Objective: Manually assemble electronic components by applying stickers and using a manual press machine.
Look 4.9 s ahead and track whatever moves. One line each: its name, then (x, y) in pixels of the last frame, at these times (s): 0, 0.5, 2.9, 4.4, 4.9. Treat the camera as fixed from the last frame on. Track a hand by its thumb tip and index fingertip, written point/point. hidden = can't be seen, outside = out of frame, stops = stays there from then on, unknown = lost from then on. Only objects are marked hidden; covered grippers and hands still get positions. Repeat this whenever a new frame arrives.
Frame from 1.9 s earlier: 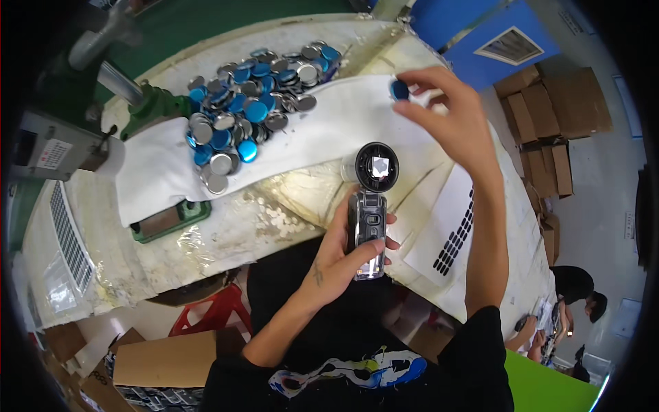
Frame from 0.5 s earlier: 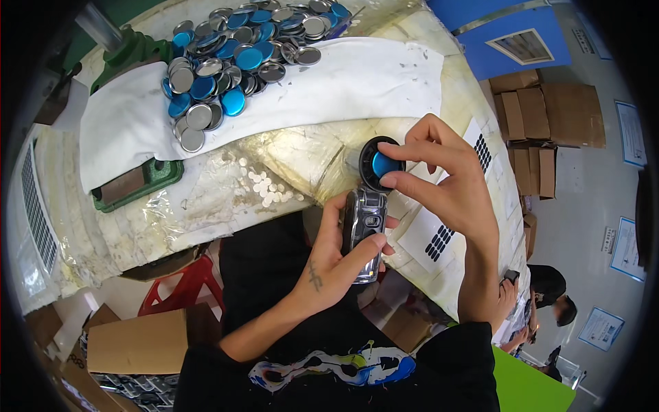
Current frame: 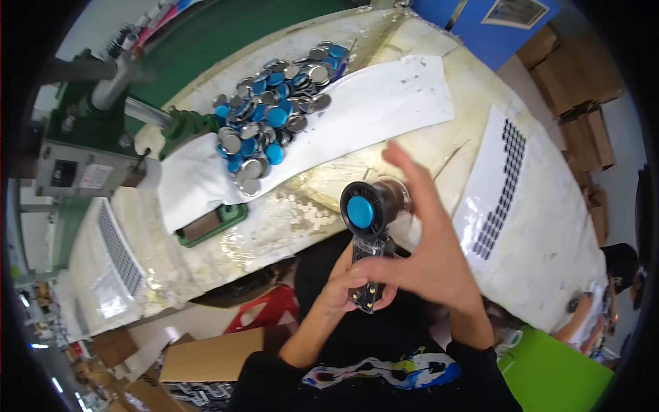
black handheld fan: (370, 245) (293, 258) (189, 198) (171, 370) outside
blue round cap: (359, 211) (275, 210) hidden (137, 357) outside
left hand: (364, 277)/(382, 231) (300, 298)/(310, 243) (196, 212)/(209, 206) (182, 387)/(177, 361) outside
right hand: (357, 265)/(395, 144) (266, 216)/(263, 178) unknown

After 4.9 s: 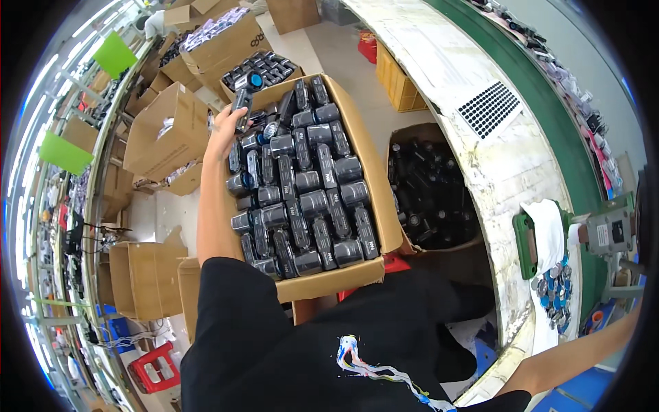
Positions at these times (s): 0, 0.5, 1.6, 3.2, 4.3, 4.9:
black handheld fan: (244, 97) (364, 116) (484, 400) (482, 394) (506, 387) (383, 167)
blue round cap: (255, 80) (335, 74) (496, 394) (497, 389) (528, 374) (384, 120)
left hand: (242, 107)/(245, 109) (310, 129)/(322, 107) (467, 411)/(476, 404) (468, 408)/(483, 395) (507, 393)/(494, 402) (392, 180)/(389, 172)

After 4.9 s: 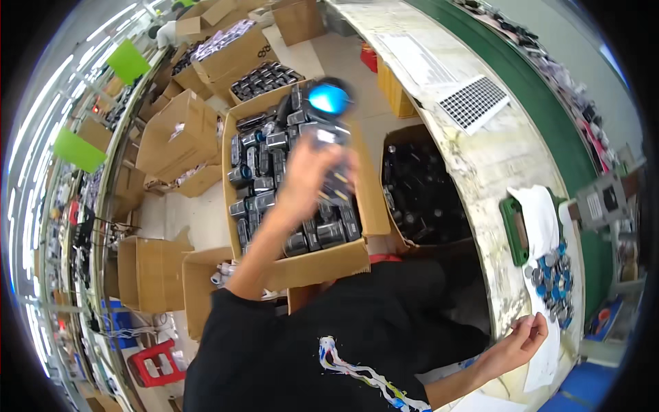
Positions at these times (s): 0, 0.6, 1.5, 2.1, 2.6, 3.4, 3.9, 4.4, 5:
black handheld fan: (328, 136) (247, 103) (239, 103) (233, 109) (245, 108) (246, 109) (246, 109) hidden hidden
blue round cap: (328, 99) (257, 94) (247, 90) (240, 95) (257, 101) (254, 100) (251, 99) hidden hidden
left hand: (356, 161)/(356, 156) (254, 114)/(248, 115) (252, 112)/(255, 114) (245, 116)/(247, 115) (261, 120)/(253, 112) (240, 108)/(245, 102) (437, 242)/(443, 238) (473, 407)/outside (501, 353)/(513, 360)
right hand: (531, 321)/(537, 315) (502, 252)/(504, 249) (268, 149)/(265, 135) (277, 134)/(273, 119) (288, 137)/(284, 122) (331, 109)/(328, 89) (476, 317)/(479, 308) (475, 349)/(481, 345) (454, 403)/(467, 407)

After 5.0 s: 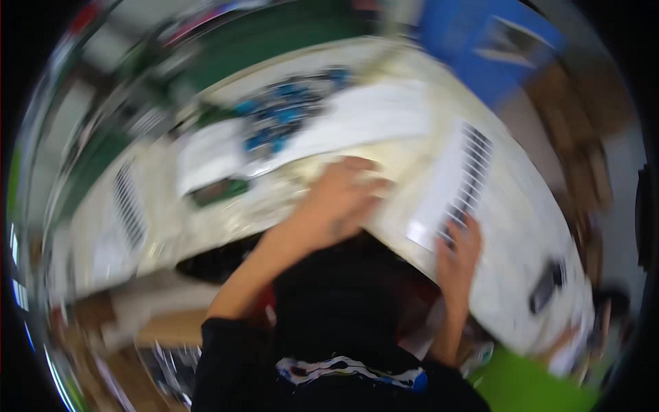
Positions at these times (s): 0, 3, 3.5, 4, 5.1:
left hand: (374, 207)/(388, 188) (324, 323)/(325, 312) (333, 314)/(335, 304) (309, 306)/(314, 296) (254, 176)/(246, 148)

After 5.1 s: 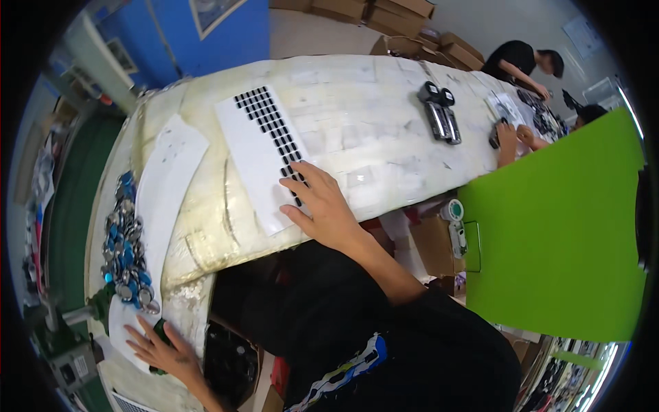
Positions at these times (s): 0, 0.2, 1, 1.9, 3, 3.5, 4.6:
white sheet of black oval stickers: (268, 154) (268, 154) (261, 151) (245, 145) (244, 151) stops
black handheld fan: (433, 111) (433, 111) (343, 132) (329, 138) (329, 138) (331, 139) (315, 143)
black handheld fan: (450, 115) (450, 115) (360, 113) (346, 128) (346, 128) (337, 116) (319, 117)
left hand: (160, 327)/(136, 319) (169, 328)/(147, 323) (292, 207)/(268, 180) (195, 230)/(182, 212) (298, 231)/(282, 203) (141, 257)/(124, 251) (304, 184)/(308, 153)
right hand: (292, 203)/(292, 179) (391, 141)/(411, 126) (347, 155)/(359, 124) (540, 341)/(511, 326) (270, 163)/(269, 155) (334, 145)/(340, 109) (319, 148)/(315, 132)

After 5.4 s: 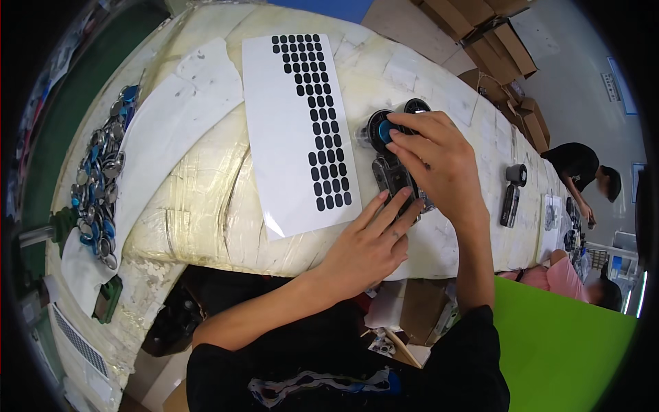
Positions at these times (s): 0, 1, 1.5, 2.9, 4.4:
black handheld fan: (389, 168) (386, 171) (386, 171) (374, 160) (400, 145)
black handheld fan: (421, 154) (421, 154) (421, 154) (410, 152) (421, 132)
blue round cap: hidden (141, 142) (133, 137) (416, 113) hidden
left hand: (399, 257)/(391, 243) (124, 165)/(115, 158) (112, 156)/(110, 152) (422, 240)/(430, 209) (418, 230)/(420, 195)
right hand: (398, 146)/(399, 134) (415, 162)/(413, 150) (391, 179)/(389, 167) (437, 132)/(439, 117) (431, 126)/(427, 115)

